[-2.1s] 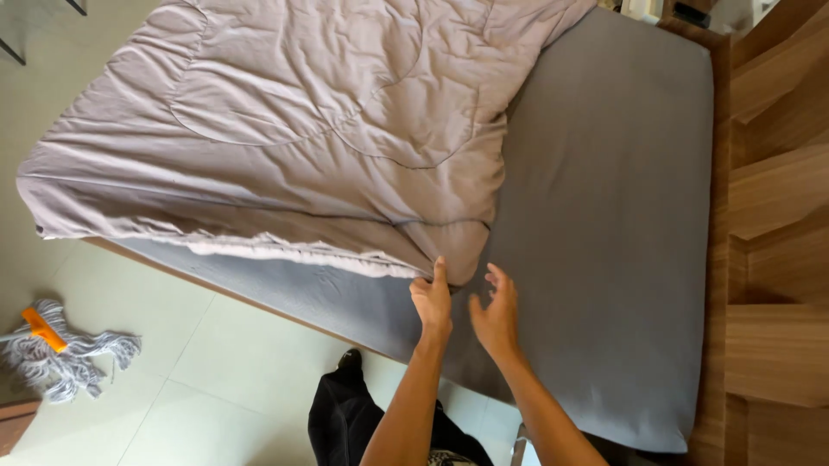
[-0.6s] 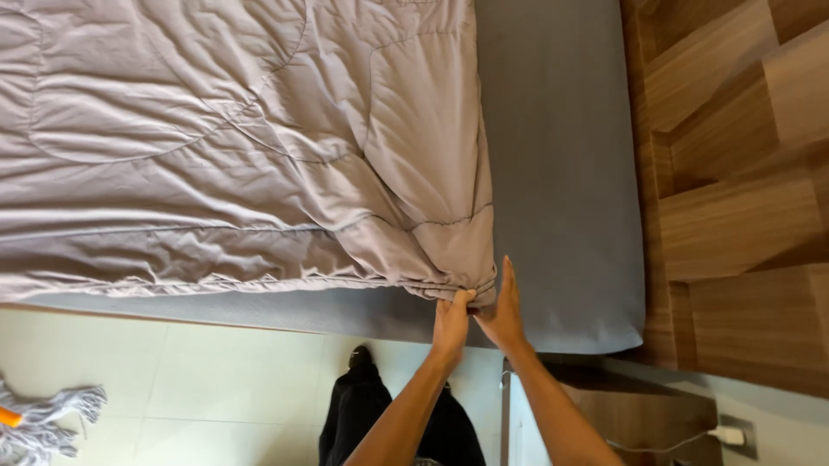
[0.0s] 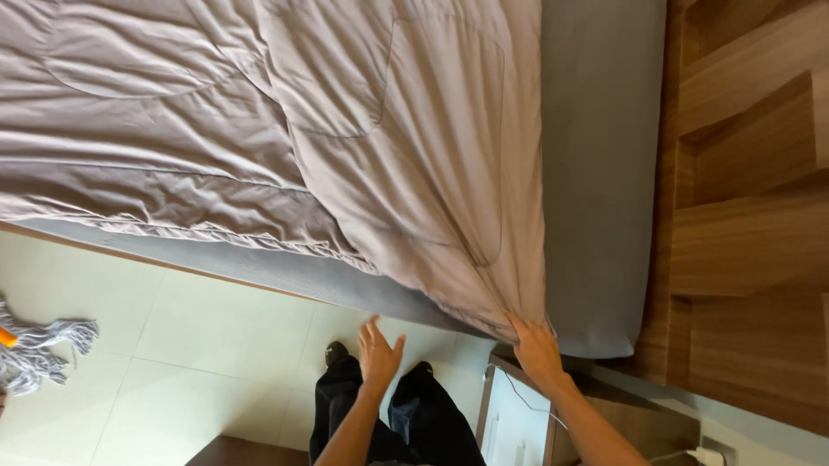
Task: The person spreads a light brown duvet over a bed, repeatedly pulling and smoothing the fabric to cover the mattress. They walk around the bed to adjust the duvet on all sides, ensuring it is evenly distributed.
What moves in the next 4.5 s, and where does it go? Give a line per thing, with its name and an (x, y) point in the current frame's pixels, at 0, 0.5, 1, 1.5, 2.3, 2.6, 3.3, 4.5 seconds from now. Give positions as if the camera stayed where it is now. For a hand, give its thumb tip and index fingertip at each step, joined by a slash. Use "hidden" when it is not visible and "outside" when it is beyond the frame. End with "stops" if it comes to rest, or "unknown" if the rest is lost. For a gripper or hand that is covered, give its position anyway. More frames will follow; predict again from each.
light brown duvet: (298, 123) (307, 141) (304, 171) (306, 172) (352, 191) (367, 211) (319, 253) (360, 222)
left hand: (405, 335)/(379, 316) (393, 256)/(397, 241) (359, 321)/(364, 318) (349, 388)/(357, 363) (269, 250)/(253, 260) (265, 266)/(265, 277) (184, 368)/(187, 376) (335, 321)/(336, 329)
right hand: (520, 341)/(506, 309) (530, 324)/(519, 299) (517, 377)/(500, 342) (485, 401)/(482, 369) (362, 324)/(366, 294) (403, 342)/(404, 297) (460, 363)/(457, 358) (495, 338)/(517, 323)

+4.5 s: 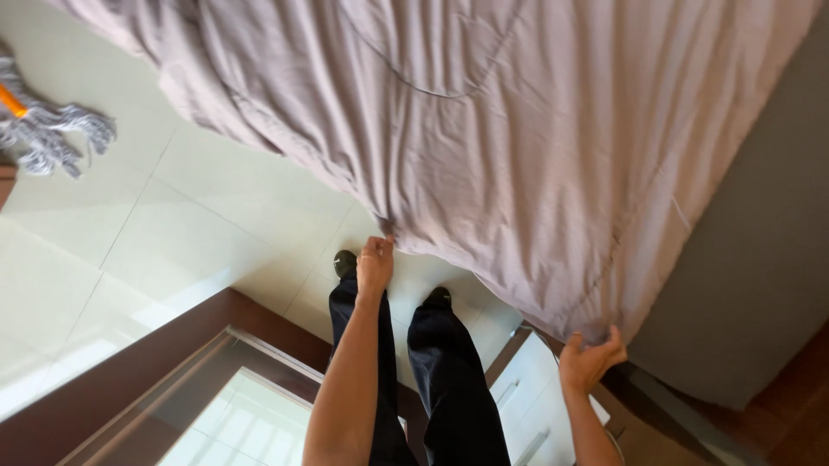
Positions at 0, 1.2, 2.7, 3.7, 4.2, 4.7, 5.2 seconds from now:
light brown duvet: (466, 116) (466, 116) outside outside outside outside outside
left hand: (390, 237)/(386, 246) (116, 169)/(109, 163) outside outside outside outside outside
right hand: (580, 333)/(621, 329) (118, 86)/(112, 55) outside (3, 112)/(27, 108) outside outside outside

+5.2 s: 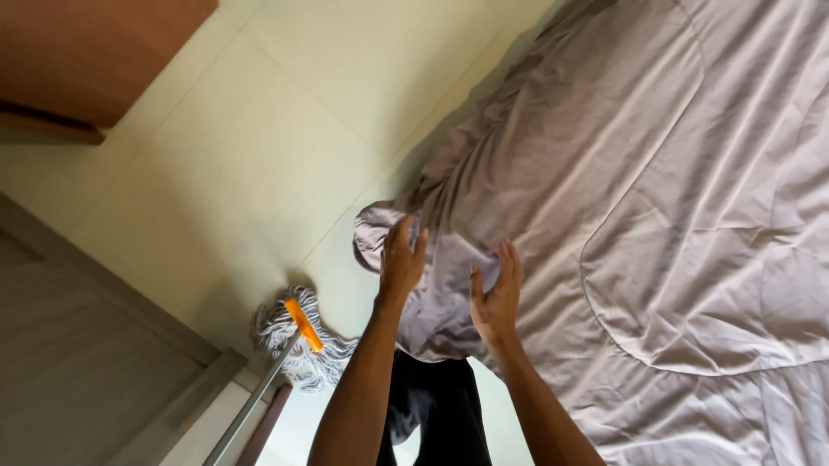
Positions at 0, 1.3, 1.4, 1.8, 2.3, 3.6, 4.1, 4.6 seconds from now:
light brown duvet: (648, 220) (648, 220) (648, 220) (648, 220) (648, 220) (596, 207) (602, 211) (610, 200)
left hand: (424, 228)/(409, 213) (393, 86)/(388, 90) (423, 85)/(418, 87) (469, 44)/(463, 47) (436, 58)/(434, 59) (402, 207)/(424, 211) (405, 197)/(414, 211) (410, 197)/(417, 211)
right hand: (476, 265)/(500, 240) (495, 110)/(517, 123) (512, 112)/(527, 126) (501, 106)/(521, 121) (440, 147)/(448, 162) (388, 255)/(399, 269) (372, 245)/(371, 266) (408, 250)/(410, 273)

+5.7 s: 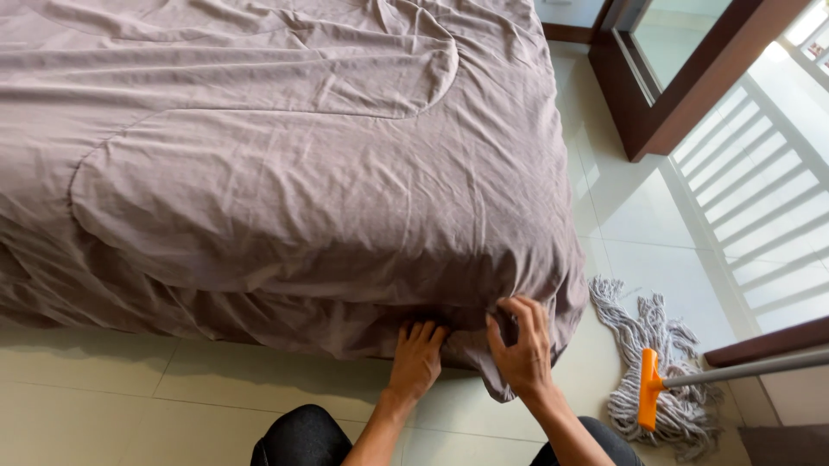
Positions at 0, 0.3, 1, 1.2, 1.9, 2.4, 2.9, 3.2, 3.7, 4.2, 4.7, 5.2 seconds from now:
light brown duvet: (298, 162) (290, 160) (310, 173) (309, 177) (318, 170) (305, 148) (261, 142) (263, 156) (276, 165) (227, 122) (248, 125) (248, 125)
left hand: (437, 348)/(444, 330) (437, 339)/(441, 323) (420, 337)/(427, 318) (417, 336)/(426, 317) (424, 340)/(425, 316) (418, 358)/(431, 338) (443, 325)/(436, 301) (432, 275)/(408, 233) (394, 211)/(373, 178) (378, 251)/(350, 210) (474, 267)/(439, 248) (517, 270)/(474, 263)
right hand: (492, 317)/(508, 298) (474, 329)/(489, 312) (484, 357)/(484, 331) (488, 360)/(485, 325) (520, 339)/(539, 314) (558, 326)/(555, 316) (542, 290)/(549, 276) (551, 298)/(557, 291) (483, 212)/(498, 179) (476, 234)/(499, 199) (696, 169)/(705, 152) outside

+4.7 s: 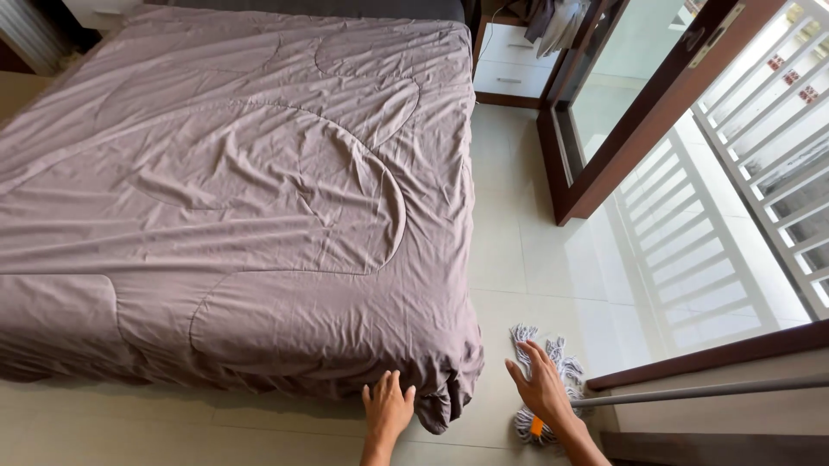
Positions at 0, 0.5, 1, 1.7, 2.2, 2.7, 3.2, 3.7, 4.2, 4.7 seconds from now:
light brown duvet: (259, 194) (259, 194) (259, 194) (259, 194) (259, 194) (259, 194) (259, 194) (379, 115) (395, 87) (388, 79)
left hand: (412, 387)/(394, 371) (435, 389)/(414, 380) (498, 301)/(480, 290) (540, 159)/(522, 155) (499, 100)/(484, 101) (462, 81)/(455, 90) (458, 129)/(459, 139) (463, 143)/(461, 147) (464, 78)/(466, 81) (466, 17)/(456, 29)
right hand: (507, 362)/(521, 342) (550, 280)/(555, 256) (585, 197)/(586, 183) (587, 80)/(583, 69) (518, 18)/(511, 10) (459, 12)/(449, 7) (455, 60)/(448, 62) (475, 79)/(463, 79) (444, 37)/(434, 30) (422, 24)/(422, 28)

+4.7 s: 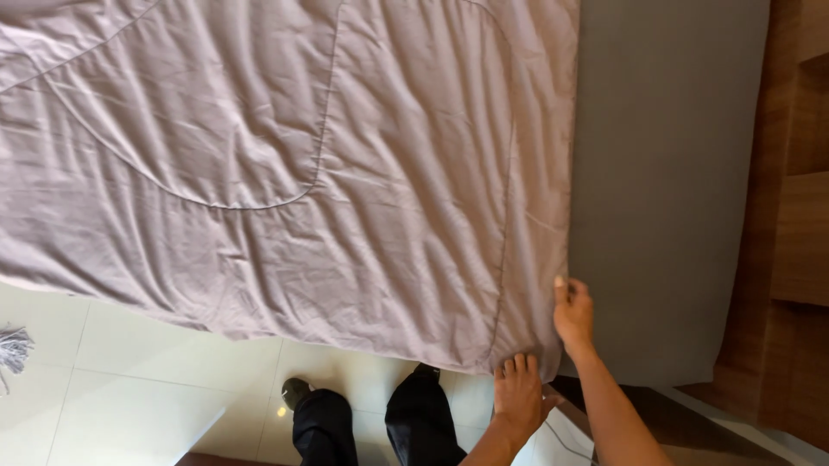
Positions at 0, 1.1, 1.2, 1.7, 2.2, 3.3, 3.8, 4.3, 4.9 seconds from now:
light brown duvet: (311, 162) (294, 168) (288, 175) (328, 164) outside stops
left hand: (557, 400)/(528, 364) (415, 337)/(386, 305) (423, 360)/(399, 318) (248, 322)/(260, 322) (255, 380)/(262, 391) outside outside unknown
right hand: (559, 279)/(567, 281) (508, 282)/(544, 256) (471, 312)/(491, 278) (326, 356)/(322, 323) (236, 358)/(240, 329) outside outside outside outside

